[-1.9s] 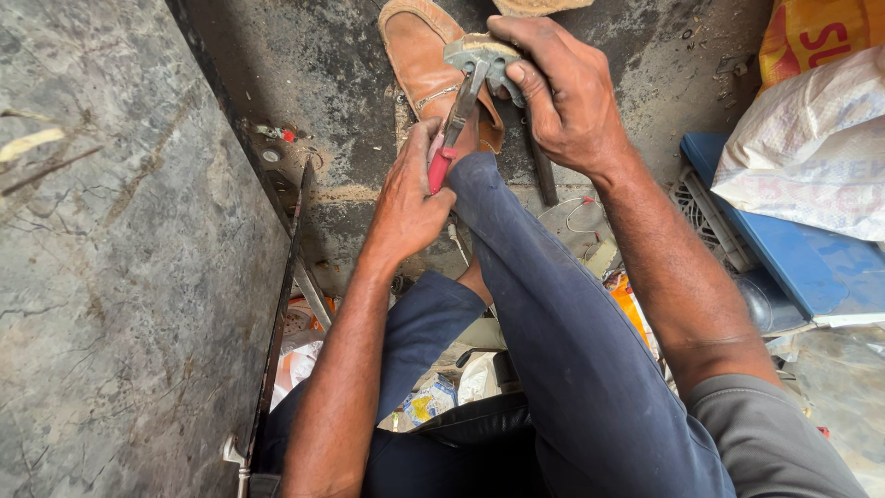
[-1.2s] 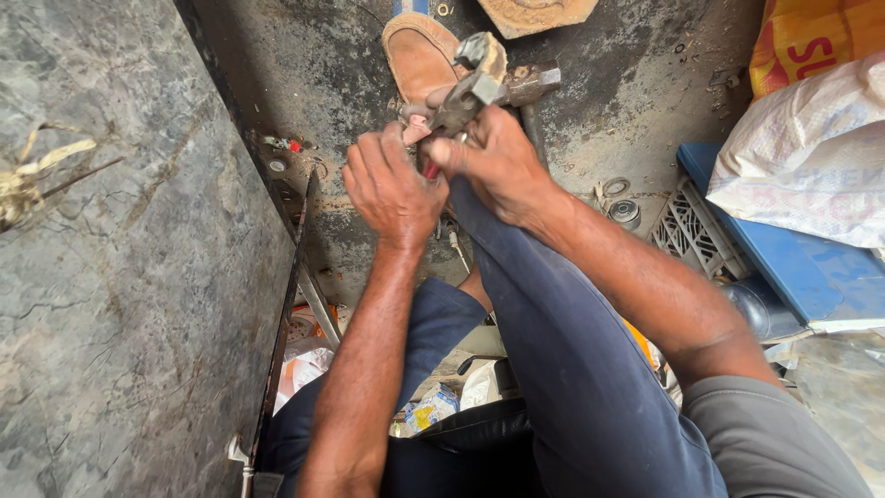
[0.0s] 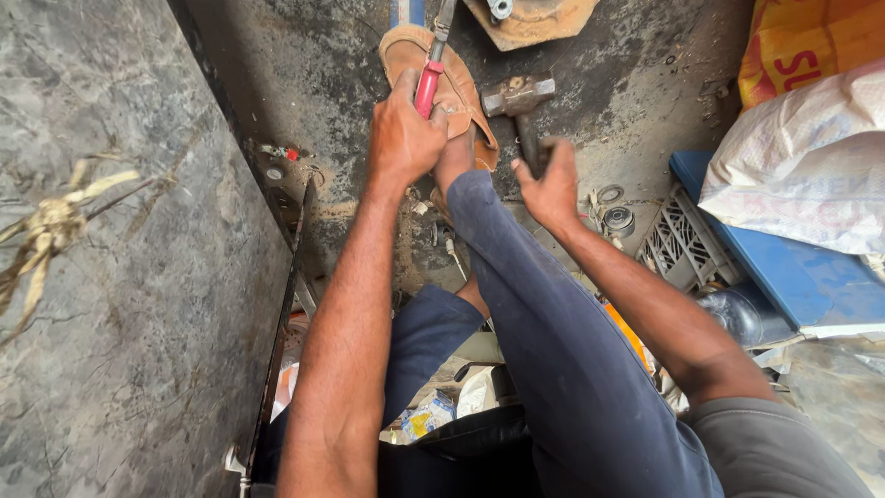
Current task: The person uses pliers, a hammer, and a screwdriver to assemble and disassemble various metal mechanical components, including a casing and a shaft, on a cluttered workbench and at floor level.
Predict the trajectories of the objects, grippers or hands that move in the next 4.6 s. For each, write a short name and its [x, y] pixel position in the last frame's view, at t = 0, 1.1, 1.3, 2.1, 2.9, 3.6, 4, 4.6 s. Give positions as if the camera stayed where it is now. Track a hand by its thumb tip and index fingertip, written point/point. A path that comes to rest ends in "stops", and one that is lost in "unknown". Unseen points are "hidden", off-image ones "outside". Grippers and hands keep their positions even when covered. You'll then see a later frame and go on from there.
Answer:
red-handled pliers: [434, 58] [421, 57] [429, 60] [424, 65] [425, 121] [432, 106] [429, 103] [458, 90]
heavy metal hammer: [524, 125] [586, 71] [565, 28] [534, 18] [592, 43] [574, 70] stops
curved grey metal clutch shoe: [495, 7] [480, 15] [481, 13] [473, 18] [466, 61] [547, 0] outside [550, 5]
left hand: [438, 109]/[419, 88] [407, 100]/[400, 57] [414, 106]/[408, 64] [415, 111]/[404, 63] [420, 147]/[415, 105] [437, 167]/[420, 98] [437, 165]/[423, 99] [460, 147]/[438, 94]
right hand: [514, 161]/[541, 145] [572, 115]/[576, 68] [558, 78]/[583, 16] [541, 76]/[565, 30] [549, 81]/[590, 77] [536, 41]/[564, 14] [515, 21]/[544, 7] [522, 13]/outside

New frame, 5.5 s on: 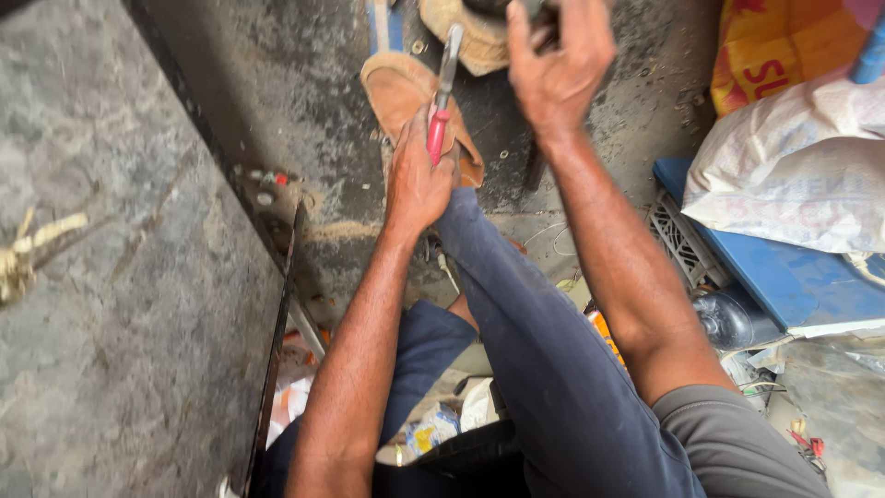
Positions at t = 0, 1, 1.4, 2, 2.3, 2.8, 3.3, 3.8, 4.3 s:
red-handled pliers: [441, 102] [439, 100] [427, 125] [368, 348] [328, 425] outside [329, 368] [327, 309] [330, 303]
heavy metal hammer: [542, 118] [542, 118] [573, 56] [675, 80] outside [728, 57] [645, 67] [644, 58] [643, 44]
curved grey metal clutch shoe: [534, 7] hidden hidden outside outside outside outside outside outside
left hand: [446, 154]/[424, 100] [451, 151]/[422, 103] [435, 185]/[416, 124] [400, 412]/[350, 337] outside/[323, 417] outside/[331, 478] [407, 456]/[371, 362] [396, 402]/[364, 304] [392, 403]/[359, 307]
right hand: outside [535, 22]/[568, 10] [538, 125]/[560, 116] [659, 214]/[637, 217] [809, 350]/[747, 256] [682, 167]/[636, 188] [609, 143]/[628, 155] outside outside

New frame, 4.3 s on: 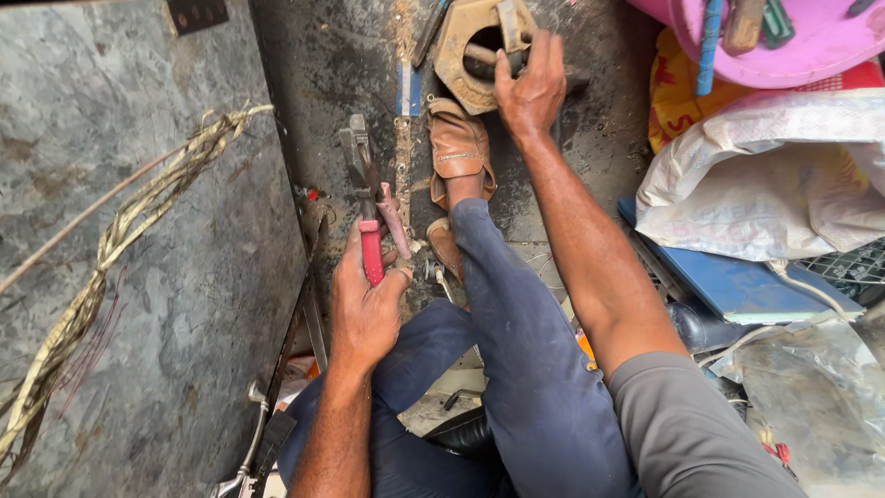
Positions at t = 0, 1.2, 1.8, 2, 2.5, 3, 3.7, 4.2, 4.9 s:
red-handled pliers: [371, 202] [363, 202] [365, 202] [368, 205] [366, 204] [342, 209] [334, 216] [322, 218] [331, 214]
heavy metal hammer: [564, 94] [564, 94] [564, 94] [559, 111] [572, 159] [790, 211] [597, 160] [529, 120] [539, 183]
curved grey metal clutch shoe: [510, 25] [503, 53] [494, 83] stops
left hand: [401, 273]/[386, 214] [395, 270]/[380, 208] [397, 273]/[379, 211] [399, 276]/[383, 212] [393, 279]/[388, 237] [372, 284]/[366, 234] [368, 289]/[367, 245] [361, 291]/[347, 231] [368, 288]/[355, 220]
right hand: [505, 51]/[528, 35] [502, 58]/[520, 40] [556, 132]/[594, 120] [547, 163]/[572, 149] [547, 197]/[567, 195] [658, 182]/[658, 142] [592, 192]/[587, 197] [541, 149]/[556, 160] [549, 213]/[556, 225]

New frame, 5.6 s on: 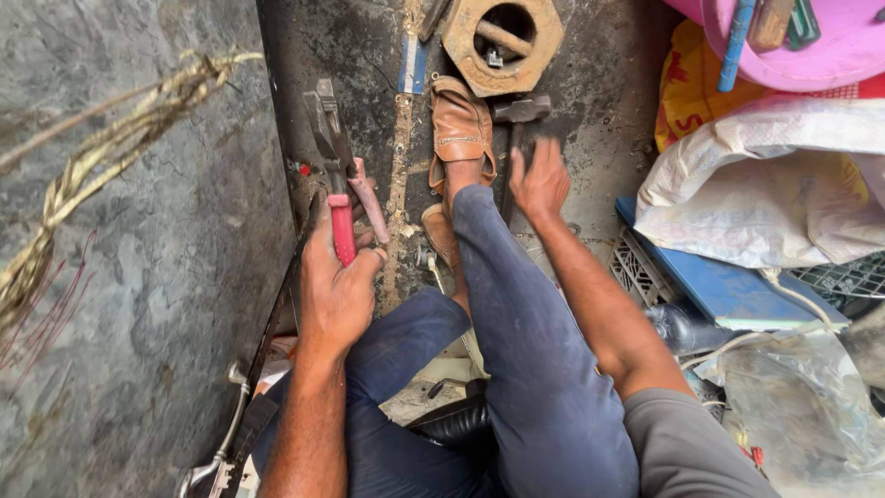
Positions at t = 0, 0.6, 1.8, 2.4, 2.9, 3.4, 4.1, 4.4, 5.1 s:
red-handled pliers: [340, 174] [328, 190] [336, 186] [339, 194] [339, 185] [343, 190] [342, 191] [342, 193] [328, 189]
heavy metal hammer: [517, 134] [517, 134] [517, 134] [517, 134] [517, 134] [517, 134] [516, 133] [535, 152] [536, 53]
curved grey metal clutch shoe: [495, 57] [479, 59] [484, 49] [482, 39] [492, 47] [486, 42] [489, 59] stops
left hand: [370, 253]/[355, 182] [362, 257]/[349, 193] [367, 253]/[355, 193] [367, 258]/[354, 203] [365, 259]/[352, 216] [370, 256]/[356, 212] [372, 260]/[357, 205] [368, 268]/[354, 216] [359, 273]/[346, 228]
right hand: [513, 149]/[534, 144] [471, 61]/[499, 73] [503, 21]/[516, 31] [480, 46]/[503, 24] [483, 42]/[502, 38] [477, 47]/[515, 31] [508, 166]/[518, 162] [526, 192]/[545, 184] [543, 103]/[557, 117]

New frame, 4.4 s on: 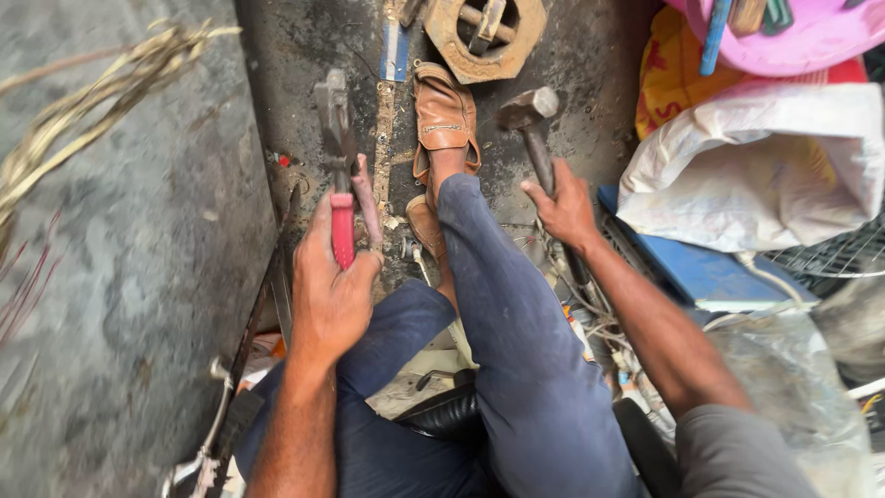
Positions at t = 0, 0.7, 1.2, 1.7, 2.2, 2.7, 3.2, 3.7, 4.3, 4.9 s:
red-handled pliers: [344, 173] [330, 169] [340, 177] [340, 169] [356, 175] [358, 172] [349, 179] [354, 184] stops
heavy metal hammer: [535, 141] [540, 41] [649, 174] [585, 77] [541, 153] [512, 145] stops
curved grey metal clutch shoe: [488, 25] [488, 25] [488, 25] [488, 25] [488, 25] [488, 25] [488, 25] [478, 24] [466, 23] [463, 43]
left hand: [371, 250]/[356, 198] [360, 256]/[347, 210] [363, 253]/[336, 196] [371, 246]/[355, 198] [379, 251]/[362, 196] [380, 246]/[365, 200] [372, 251]/[347, 181] [369, 250]/[343, 182] stops
right hand: [523, 182]/[541, 175] [543, 92]/[556, 107] [562, 107]/[576, 112] [575, 126]/[579, 135] [527, 175]/[530, 192] [534, 82]/[557, 62] [542, 53]/[548, 26] unknown

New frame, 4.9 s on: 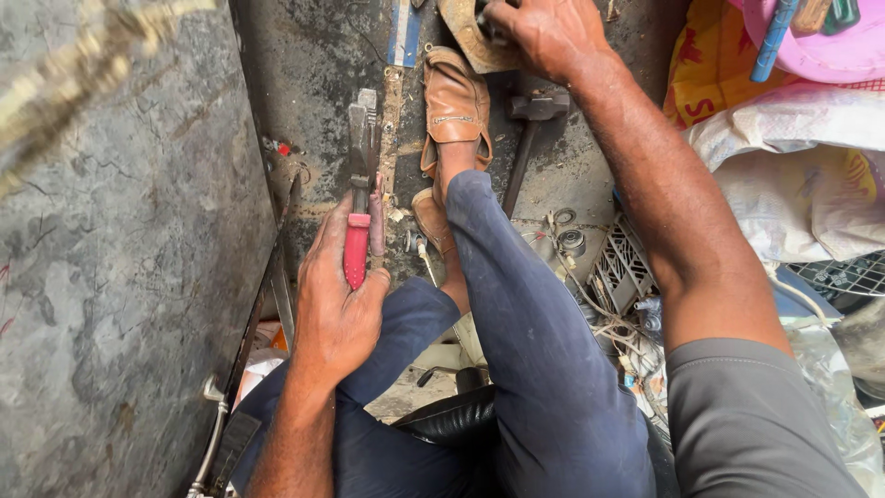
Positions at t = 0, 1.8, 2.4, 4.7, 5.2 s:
red-handled pliers: [361, 194] [369, 203] [369, 206] [373, 217] [376, 215]
left hand: [373, 266]/[346, 190] [380, 268]/[354, 200] [380, 270]/[355, 201] [381, 276]/[357, 207] [384, 275]/[363, 207]

